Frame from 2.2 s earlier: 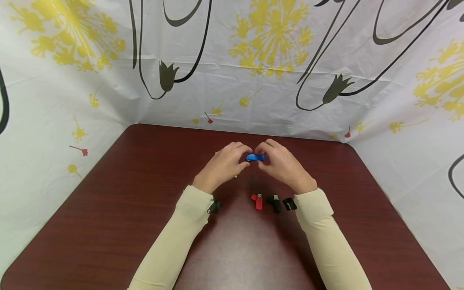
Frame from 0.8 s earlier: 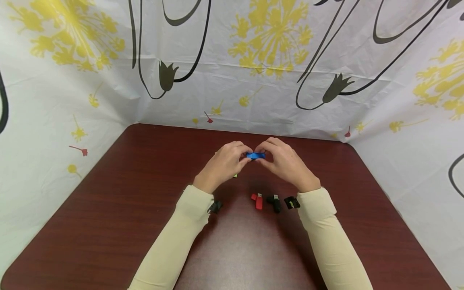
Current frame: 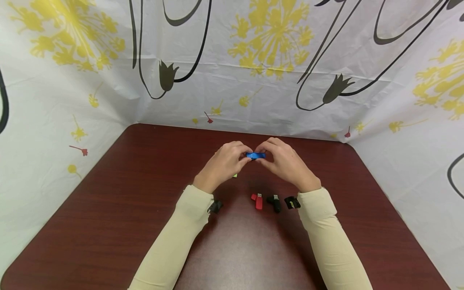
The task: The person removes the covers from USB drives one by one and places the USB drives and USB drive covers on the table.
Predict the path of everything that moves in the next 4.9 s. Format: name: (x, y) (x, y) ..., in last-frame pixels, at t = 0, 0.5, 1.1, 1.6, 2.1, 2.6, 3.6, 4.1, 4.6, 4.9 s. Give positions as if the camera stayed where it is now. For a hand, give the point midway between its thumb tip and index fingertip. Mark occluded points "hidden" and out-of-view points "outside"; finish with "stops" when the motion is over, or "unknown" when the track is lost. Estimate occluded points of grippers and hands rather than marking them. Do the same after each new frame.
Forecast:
blue USB drive: (258, 156) (258, 157) (258, 157) (274, 151) (263, 155) (248, 169) hidden hidden (242, 200) (242, 200)
blue USB drive cover: (249, 155) (250, 156) (249, 156) (230, 146) (231, 145) (232, 146) (233, 147) (233, 147) (235, 148) (234, 152)
left hand: (256, 157) (256, 157) (256, 157) (240, 148) (238, 147) (240, 148) (240, 149) (241, 150) (242, 151) (242, 155)

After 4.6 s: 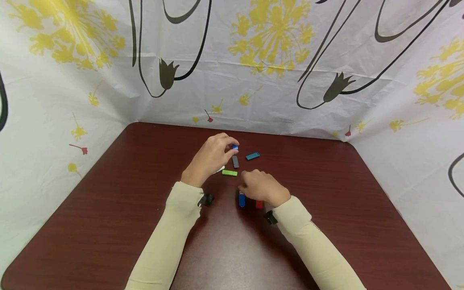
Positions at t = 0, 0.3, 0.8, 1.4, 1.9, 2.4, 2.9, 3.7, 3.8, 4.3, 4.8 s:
blue USB drive cover: (236, 147) (235, 151) (235, 174) hidden hidden (237, 194) stops
left hand: (243, 150) (242, 154) (241, 176) (242, 196) (243, 197) (241, 191) (231, 161) (226, 151) stops
right hand: (246, 188) (256, 173) (269, 162) (270, 163) (270, 165) (271, 165) (276, 161) (251, 151) (244, 155) (224, 164) (216, 168)

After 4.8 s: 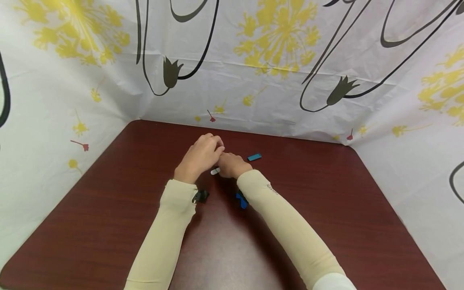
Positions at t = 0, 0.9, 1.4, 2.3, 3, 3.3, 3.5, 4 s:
white USB drive: (218, 170) (223, 166) (242, 160) (250, 151) stops
white USB drive cover: (213, 172) (217, 165) (233, 159) (240, 150) stops
left hand: (227, 150) (228, 149) (233, 145) (246, 152) stops
right hand: (218, 169) (228, 167) (245, 162) (253, 154) stops

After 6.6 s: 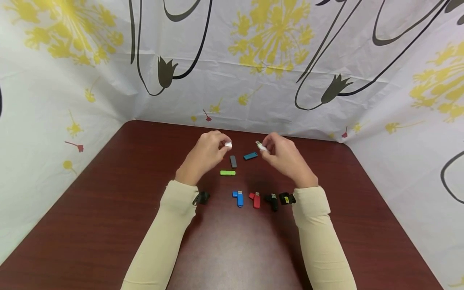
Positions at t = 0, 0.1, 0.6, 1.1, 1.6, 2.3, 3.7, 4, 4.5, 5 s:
white USB drive: (262, 147) (257, 149) hidden hidden hidden hidden (221, 196) stops
white USB drive cover: (228, 145) (228, 144) (227, 144) (227, 144) (226, 144) (226, 144) (224, 156) (219, 170) (216, 190) (217, 191)
left hand: (235, 147) (235, 147) (234, 146) (234, 146) (234, 146) (234, 147) (232, 158) (225, 172) (221, 191) (222, 194)
right hand: (267, 149) (262, 152) (241, 171) (223, 191) (223, 199) (223, 200) (253, 165) stops

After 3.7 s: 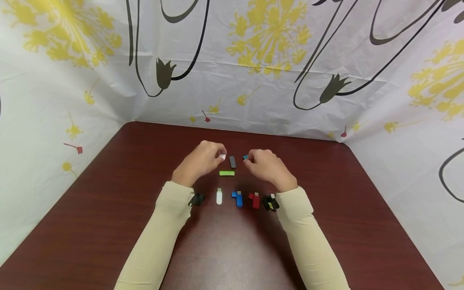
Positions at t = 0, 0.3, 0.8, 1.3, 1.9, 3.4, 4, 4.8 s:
white USB drive cover: (223, 156) (217, 171) (215, 190) stops
left hand: (230, 158) (223, 172) (219, 192) (220, 194) (219, 192) (222, 169) stops
right hand: (251, 165) (254, 163) (255, 164) (254, 165) (256, 165) (230, 166) (236, 178) (242, 180)

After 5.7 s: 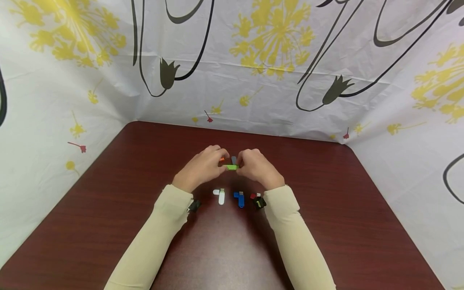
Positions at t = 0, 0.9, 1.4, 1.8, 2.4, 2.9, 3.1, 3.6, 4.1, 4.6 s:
lime green USB drive: (231, 168) (228, 159) (234, 153) (233, 153) (236, 155) (243, 156) (246, 155) (249, 154) stops
left hand: (232, 165) (236, 159) (241, 155) (239, 154) (237, 156) (244, 159) (248, 157) (250, 156) stops
right hand: (240, 169) (238, 159) (236, 160) (240, 160) (242, 160) (249, 160) (252, 159) (255, 157) stops

